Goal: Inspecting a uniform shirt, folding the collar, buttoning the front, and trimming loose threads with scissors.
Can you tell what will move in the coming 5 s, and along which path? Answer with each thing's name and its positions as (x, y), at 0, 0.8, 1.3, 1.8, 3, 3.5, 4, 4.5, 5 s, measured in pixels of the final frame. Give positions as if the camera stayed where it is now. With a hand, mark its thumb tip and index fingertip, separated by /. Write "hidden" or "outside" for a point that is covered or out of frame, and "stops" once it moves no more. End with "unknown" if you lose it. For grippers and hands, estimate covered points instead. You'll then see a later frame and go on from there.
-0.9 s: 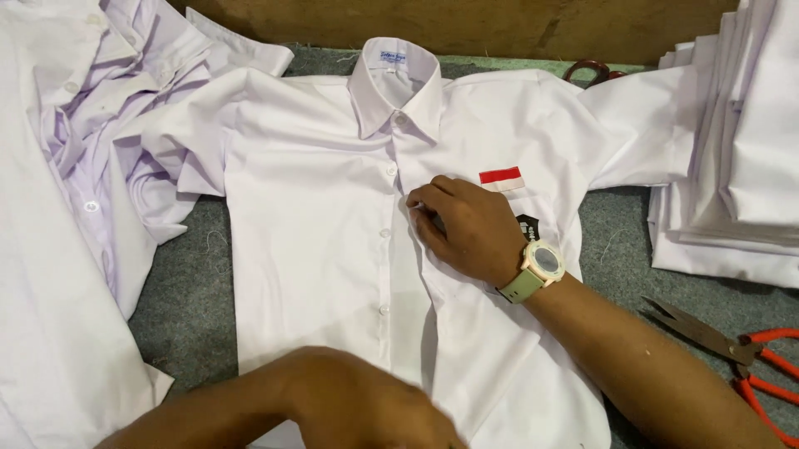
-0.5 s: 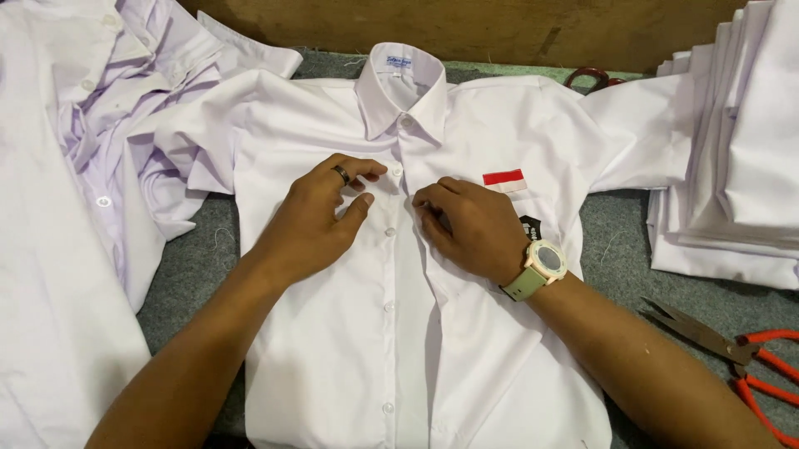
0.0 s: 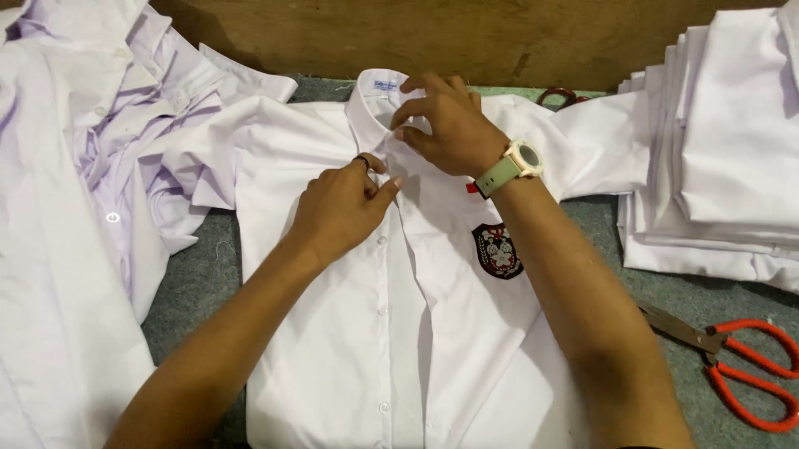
white uniform shirt with flag patch and crest: (402, 277) (399, 273) (401, 276) (417, 265) (423, 270) (421, 272) (423, 270) (419, 266) (419, 259)
large red-handled scissors: (713, 344) (713, 344) (713, 344) (713, 344) (713, 344) (715, 350) (741, 350) (519, 217) (512, 221)
left hand: (397, 181)/(381, 185) (392, 174)/(380, 182) (363, 121)/(358, 112) (386, 73)/(358, 103) (422, 156)/(416, 163) (428, 188)/(428, 174) (431, 186)/(431, 174) (425, 178)/(426, 175) (425, 183)/(423, 181)
right hand: (402, 131)/(398, 127) (397, 117)/(405, 118) (485, 121)/(501, 103) (543, 91)/(565, 79) (674, 319)/(678, 295) (731, 388)/(734, 330) (715, 384)/(765, 327) (526, 242)/(529, 202) (526, 249)/(528, 215)

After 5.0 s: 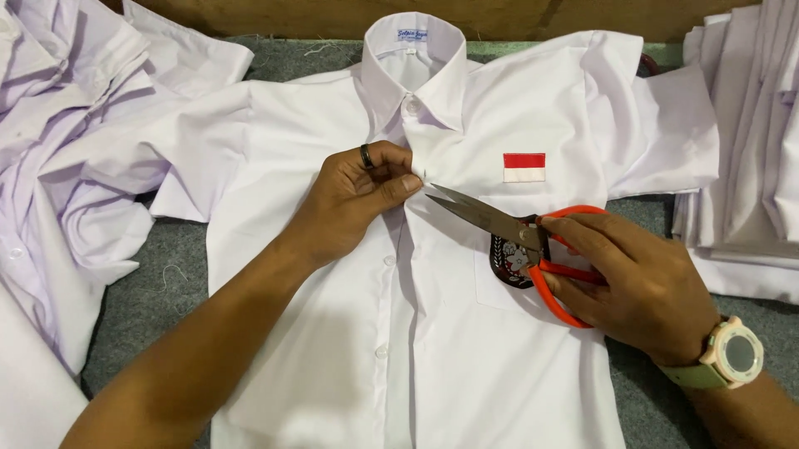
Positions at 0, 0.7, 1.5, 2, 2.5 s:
left hand: (417, 182)/(414, 179) (418, 189)/(417, 172) (416, 184)/(407, 202) (417, 186)/(419, 183) (421, 193)/(423, 186)

